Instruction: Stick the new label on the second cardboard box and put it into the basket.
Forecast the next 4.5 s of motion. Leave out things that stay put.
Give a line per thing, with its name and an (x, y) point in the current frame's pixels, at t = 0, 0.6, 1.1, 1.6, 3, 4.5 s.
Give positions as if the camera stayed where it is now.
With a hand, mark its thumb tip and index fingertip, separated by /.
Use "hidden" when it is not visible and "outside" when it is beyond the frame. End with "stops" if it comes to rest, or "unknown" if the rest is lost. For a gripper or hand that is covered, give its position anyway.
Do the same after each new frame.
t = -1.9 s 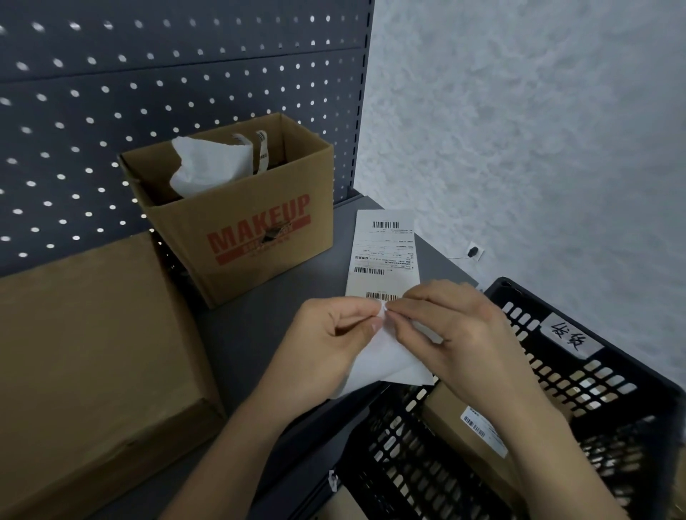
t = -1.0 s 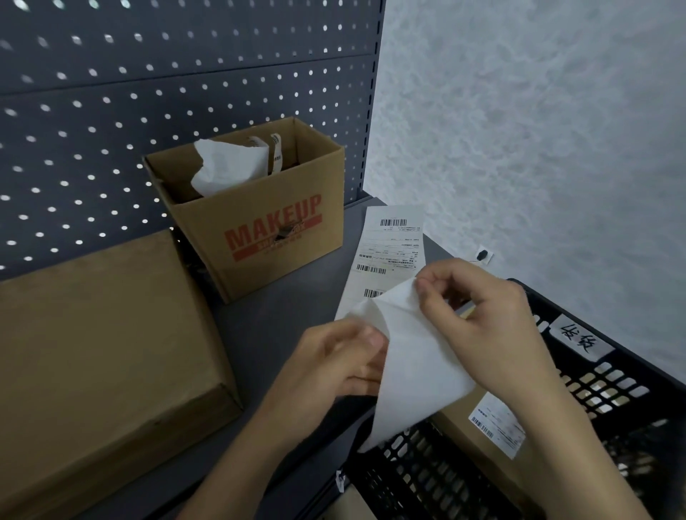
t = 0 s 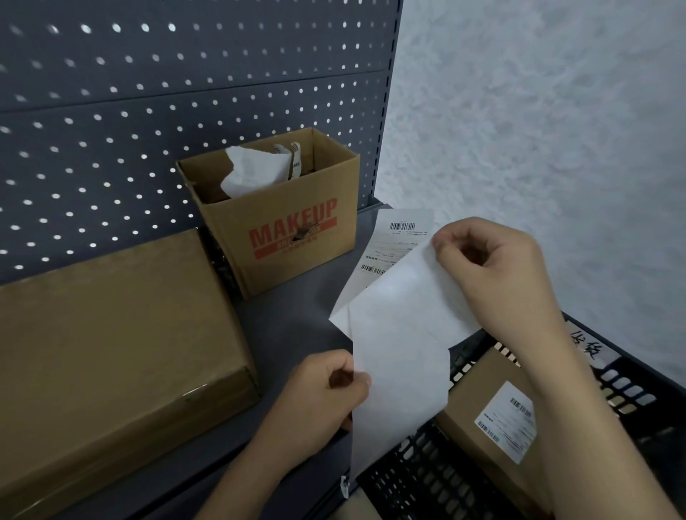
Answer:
new white shipping label: (420, 295) (442, 270) (465, 244) (420, 202) outside (48, 334)
strip of labels on backing paper: (370, 295) (394, 334) (394, 329) (404, 350) (366, 308) (366, 308)
left hand: (365, 371)/(341, 394) (366, 382)/(341, 401) (358, 409)/(325, 416) (349, 386)/(323, 402) outside/(6, 331) outside
right hand: (437, 242)/(431, 249) (464, 202)/(451, 207) (510, 150)/(497, 157) (453, 133)/(445, 138) outside (97, 296)/(78, 301)

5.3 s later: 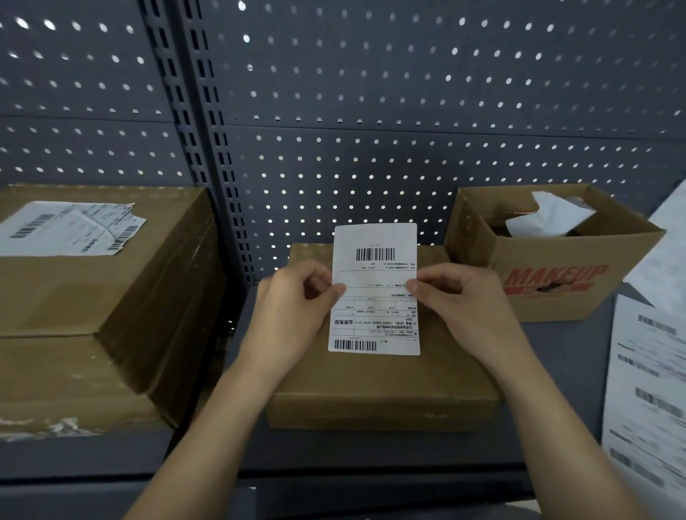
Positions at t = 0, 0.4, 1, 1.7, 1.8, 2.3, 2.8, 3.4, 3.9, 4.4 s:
new white shipping label: (374, 289) (373, 289) (373, 291) (374, 291) (372, 294) (371, 304) (371, 304) (368, 300) (371, 302) (364, 298)
left hand: (342, 284)/(338, 289) (349, 304)/(338, 291) (351, 314)/(339, 293) (349, 312)/(338, 290) (348, 311)/(336, 282) (369, 322)/(333, 278) (344, 314)/(334, 275) (364, 313)/(365, 277) (367, 284)/(366, 258) (369, 283)/(354, 246)
right hand: (410, 282)/(403, 279) (399, 299)/(400, 280) (397, 306)/(398, 285) (398, 309)/(396, 287) (400, 307)/(407, 284) (370, 327)/(399, 262) (409, 306)/(427, 255) (382, 322)/(370, 292) (374, 292)/(365, 258) (373, 276)/(374, 245)

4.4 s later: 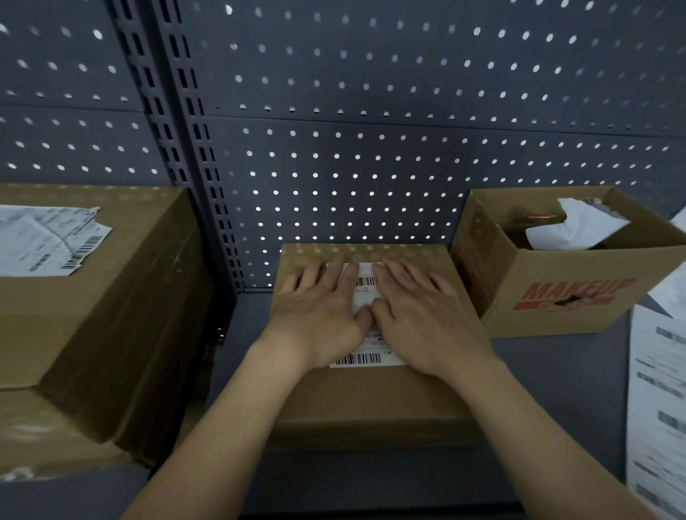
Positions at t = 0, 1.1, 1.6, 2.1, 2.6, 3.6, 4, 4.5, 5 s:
new white shipping label: (366, 312) (372, 313) (372, 311) (372, 310) (371, 324) (372, 333) (369, 363) outside outside
flat brown cardboard box: (370, 347) (370, 347) (370, 347) (370, 347) (370, 347) (366, 353) (370, 360) (457, 471) outside
left hand: (372, 297)/(355, 253) (368, 286)/(327, 244) (338, 252)/(331, 258) (374, 306)/(337, 249) (366, 380)/(340, 256) (322, 354)/(288, 322) (298, 390)/(270, 326) outside/(321, 402) outside
right hand: (376, 290)/(377, 253) (372, 284)/(401, 244) (387, 255)/(396, 234) (368, 297)/(395, 231) (388, 383)/(396, 263) (455, 350)/(460, 345) (465, 417)/(472, 404) outside unknown

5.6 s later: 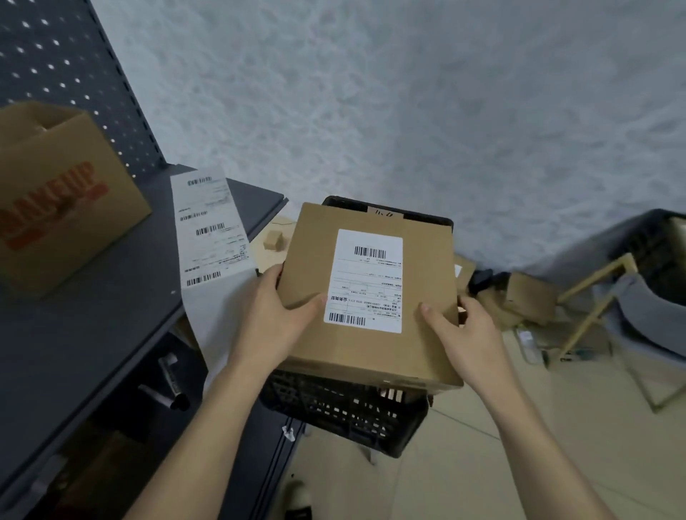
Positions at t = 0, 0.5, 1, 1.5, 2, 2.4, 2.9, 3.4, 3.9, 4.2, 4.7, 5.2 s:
new white shipping label: (366, 280) (356, 280) (348, 310) (342, 337) (344, 341) (348, 331) (353, 313) (362, 288) (365, 278) stops
flat brown cardboard box: (368, 296) (361, 292) (352, 324) (345, 350) (347, 355) (351, 345) (357, 326) (365, 301) (369, 291) stops
left hand: (327, 294)/(299, 267) (323, 284)/(304, 264) (319, 313)/(304, 302) (312, 341)/(296, 309) (321, 347)/(303, 313) (328, 335)/(309, 302) (333, 317)/(317, 286) (341, 290)/(327, 267) (344, 288)/(333, 264) (344, 286)/(334, 265) (338, 287)/(335, 271) (355, 268)/(351, 250)
right hand: (423, 304)/(436, 302) (396, 299)/(410, 310) (384, 330)/(407, 334) (376, 355)/(407, 352) (379, 362)/(396, 360) (382, 353)/(403, 351) (388, 331)/(406, 330) (394, 304)/(411, 305) (394, 298)/(414, 291) (391, 300)/(414, 289) (387, 294)/(406, 279) (376, 267)/(385, 253)

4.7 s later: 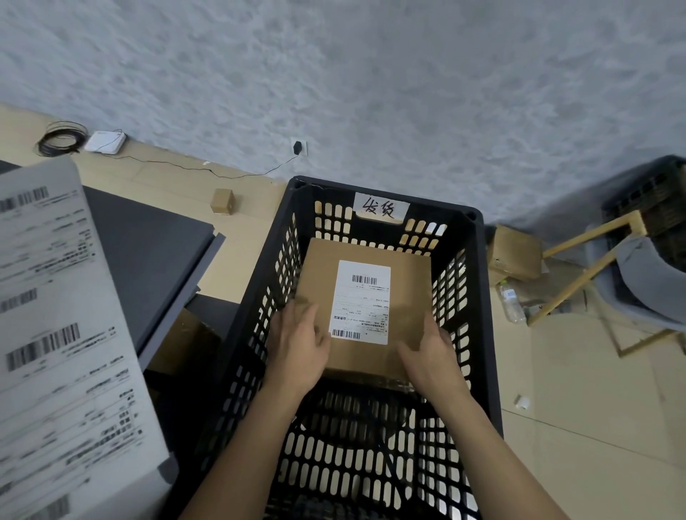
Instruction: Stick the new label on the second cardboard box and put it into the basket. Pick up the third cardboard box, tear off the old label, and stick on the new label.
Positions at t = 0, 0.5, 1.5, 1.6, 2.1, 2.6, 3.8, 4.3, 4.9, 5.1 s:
left hand: (325, 333)/(316, 303) (364, 357)/(352, 313) unknown
right hand: (398, 341)/(422, 310) (403, 354)/(412, 315) unknown

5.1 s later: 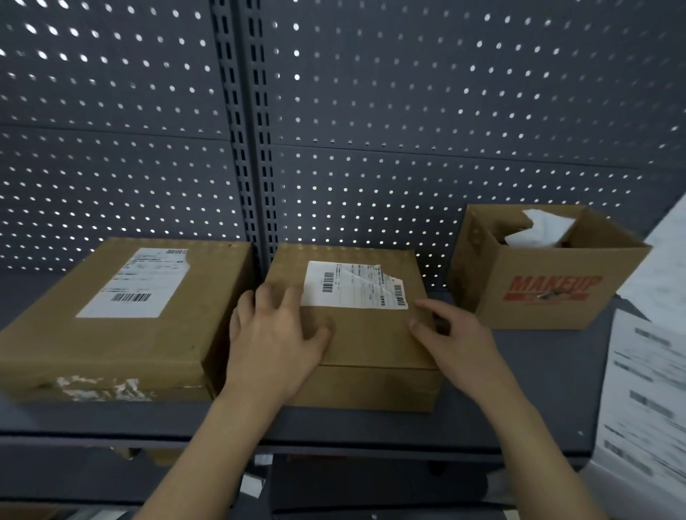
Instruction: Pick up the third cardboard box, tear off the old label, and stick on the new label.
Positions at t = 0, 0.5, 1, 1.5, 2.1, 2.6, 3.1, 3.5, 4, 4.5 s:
left hand: (329, 320)/(300, 289) (339, 320)/(310, 297) (337, 325)/(307, 301) (337, 325)/(308, 301) (336, 325)/(308, 300) (334, 325)/(310, 299) (340, 326)/(314, 289) (341, 322)/(313, 289) (339, 320)/(311, 279) (337, 319)/(306, 280)
right hand: (408, 320)/(409, 297) (401, 305)/(397, 297) (404, 299)/(396, 300) (412, 304)/(402, 303) (399, 284)/(388, 287) (390, 285)/(389, 264) (392, 281)/(385, 262) (393, 274)/(402, 244) (376, 251)/(394, 235) (377, 266)/(371, 278)

